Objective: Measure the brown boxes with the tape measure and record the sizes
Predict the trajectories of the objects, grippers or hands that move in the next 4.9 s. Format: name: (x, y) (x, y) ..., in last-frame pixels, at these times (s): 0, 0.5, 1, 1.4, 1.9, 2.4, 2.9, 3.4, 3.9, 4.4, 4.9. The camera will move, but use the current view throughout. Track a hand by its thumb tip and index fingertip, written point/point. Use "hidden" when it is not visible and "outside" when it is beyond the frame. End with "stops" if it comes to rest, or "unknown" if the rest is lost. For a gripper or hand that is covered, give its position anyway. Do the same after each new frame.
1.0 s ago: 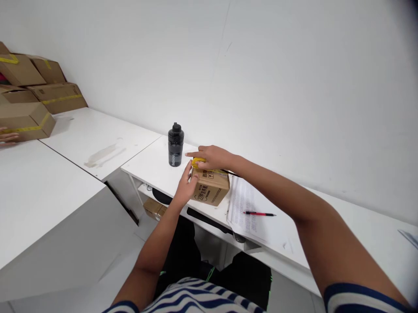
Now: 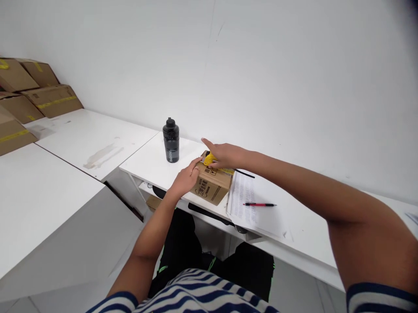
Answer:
small brown cardboard box with yellow tape: (213, 182) (215, 175) (214, 180) (216, 171) stops
yellow tape measure: (210, 159) (249, 172) (216, 160) (219, 157) (256, 218) (240, 210) stops
red and black pen: (259, 204) (259, 204) (259, 204) (259, 204) (259, 204) (280, 220) (282, 219) (284, 219) (287, 220) stops
left hand: (197, 167)/(202, 158) (197, 166)/(202, 157) (198, 169)/(192, 153) (202, 177)/(193, 163) (262, 218)/(253, 210) (243, 211)/(237, 204) (245, 209)/(238, 202) stops
right hand: (212, 166)/(204, 139) (248, 179)/(243, 150) (213, 166)/(206, 142) (215, 164)/(221, 138) (282, 209)/(278, 194) (270, 203)/(259, 208) (261, 206)/(266, 221) (262, 207)/(265, 221) stops

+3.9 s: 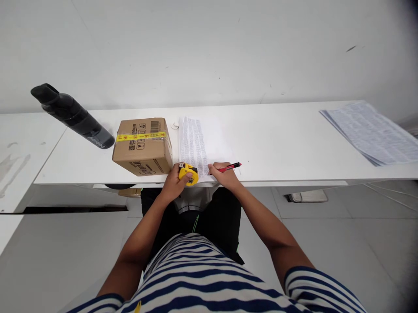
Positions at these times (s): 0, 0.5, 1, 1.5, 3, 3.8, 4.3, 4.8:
small brown cardboard box with yellow tape: (142, 146) (142, 146) (142, 146) (142, 146) (147, 151) (141, 150) (142, 154) (132, 168)
yellow tape measure: (188, 175) (189, 174) (188, 174) (179, 196) (167, 135) (119, 177) (157, 154) (48, 165)
red and black pen: (228, 167) (229, 168) (228, 166) (194, 146) stops
left hand: (190, 173)/(186, 167) (190, 172)/(186, 167) (189, 172)/(185, 167) (185, 188)/(178, 177) (119, 145)/(113, 152) (146, 121)/(148, 126) (144, 139)/(150, 123) (94, 176)/(104, 163)
right hand: (206, 165)/(214, 176) (207, 165)/(214, 176) (208, 164)/(214, 176) (209, 170)/(218, 153) (182, 140)/(184, 119) (124, 173)/(132, 147) (165, 160)/(182, 136) (78, 165)/(70, 147)

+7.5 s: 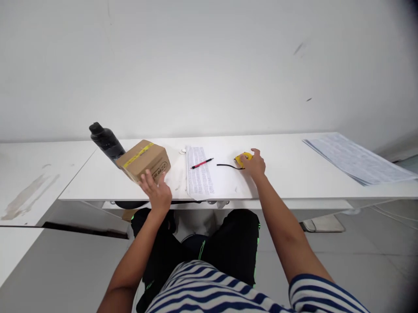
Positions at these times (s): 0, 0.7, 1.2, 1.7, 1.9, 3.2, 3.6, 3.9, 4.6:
red and black pen: (202, 163) (215, 174) (233, 160) (218, 158) (217, 159) (219, 160) (222, 159) (223, 160) (220, 158)
stack of printed record sheets: (210, 170) (214, 169) (212, 196) (207, 199) stops
left hand: (167, 182)/(164, 174) (215, 177)/(214, 172) (204, 204)/(202, 188) (201, 179)/(199, 168) unknown
right hand: (243, 155)/(250, 151) (216, 170)/(213, 168) (223, 159)/(223, 153) (209, 152)/(207, 160) (208, 155)/(209, 163) (211, 156)/(213, 164) (214, 156)/(217, 164) (215, 156)/(217, 163) (217, 153)/(214, 157)

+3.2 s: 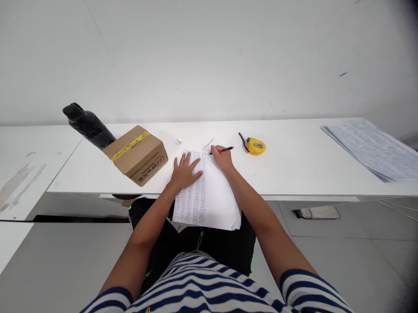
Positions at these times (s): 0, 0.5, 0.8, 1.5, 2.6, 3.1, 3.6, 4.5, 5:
small brown cardboard box with yellow tape: (137, 156) (137, 156) (137, 156) (137, 156) (139, 177) (136, 178) (144, 165) (143, 164) (155, 167)
yellow tape measure: (255, 146) (255, 146) (255, 146) (255, 146) (150, 155) (131, 155) (177, 150) (165, 154) (162, 139)
red and black pen: (222, 150) (226, 149) (227, 150) (224, 148) (182, 176) stops
right hand: (213, 146)/(216, 155) (216, 145)/(220, 154) (217, 146)/(219, 154) (220, 142)/(217, 146) (160, 154)/(147, 144) (140, 160)/(131, 135) (178, 152)/(173, 132) (168, 160)/(163, 138) (161, 146)/(163, 123)

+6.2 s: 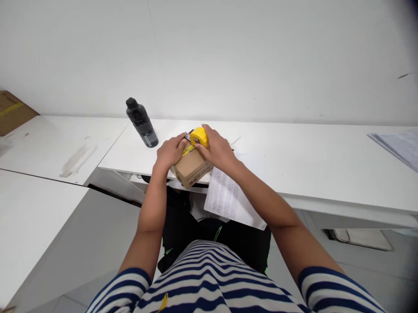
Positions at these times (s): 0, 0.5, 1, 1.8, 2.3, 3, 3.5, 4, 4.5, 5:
small brown cardboard box with yellow tape: (191, 164) (194, 160) (191, 162) (175, 159) (188, 133) stops
yellow tape measure: (199, 137) (223, 165) (204, 145) (230, 145) (274, 142) (277, 141) stops
red and black pen: (215, 158) (215, 158) (215, 158) (215, 158) (215, 158) (236, 132) (275, 144) (267, 146) (264, 150) (262, 151)
left hand: (186, 142)/(186, 134) (180, 141)/(184, 136) (181, 143)/(187, 136) (155, 144)/(154, 139) (173, 146)/(160, 139) (220, 173)/(220, 164) (222, 172)/(221, 167) stops
right hand: (197, 144)/(199, 127) (216, 170)/(224, 153) (199, 150)/(204, 139) (227, 149)/(235, 139) (276, 141)/(281, 142) (239, 142)/(237, 141) (248, 145)/(244, 149) (243, 148)/(249, 157) stops

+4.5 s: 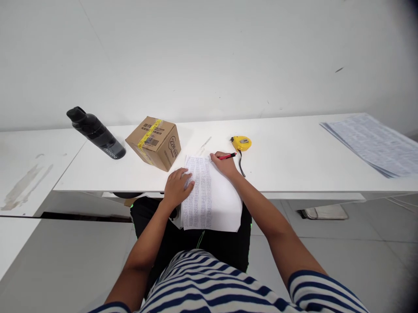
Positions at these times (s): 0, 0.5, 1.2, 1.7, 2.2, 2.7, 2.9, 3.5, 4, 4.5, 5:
small brown cardboard box with yellow tape: (154, 143) (154, 143) (154, 143) (154, 143) (154, 143) (154, 143) (154, 143) (165, 153) stops
yellow tape measure: (242, 143) (242, 143) (242, 143) (242, 143) (242, 143) (238, 143) (231, 142) (131, 142) (138, 138) (164, 130) (137, 129)
red and black pen: (225, 156) (225, 156) (227, 155) (227, 155) (222, 160) (199, 155) stops
left hand: (192, 181)/(192, 175) (192, 181)/(192, 175) (192, 182)/(192, 175) (192, 182)/(191, 175) (192, 182)/(191, 175) (191, 182)/(191, 175) (187, 181)/(187, 173) (145, 162)/(130, 132) (150, 151)/(128, 130) (149, 150)/(140, 131) (149, 150)/(123, 132)
right hand: (211, 155)/(217, 162) (212, 154)/(217, 162) (213, 154)/(220, 161) (215, 154)/(222, 161) (213, 153)/(213, 154) (236, 142)/(247, 141) (226, 142)/(238, 135) (135, 147)/(125, 134) (143, 140)/(132, 129) (168, 134)/(158, 123) (143, 135)/(132, 122)

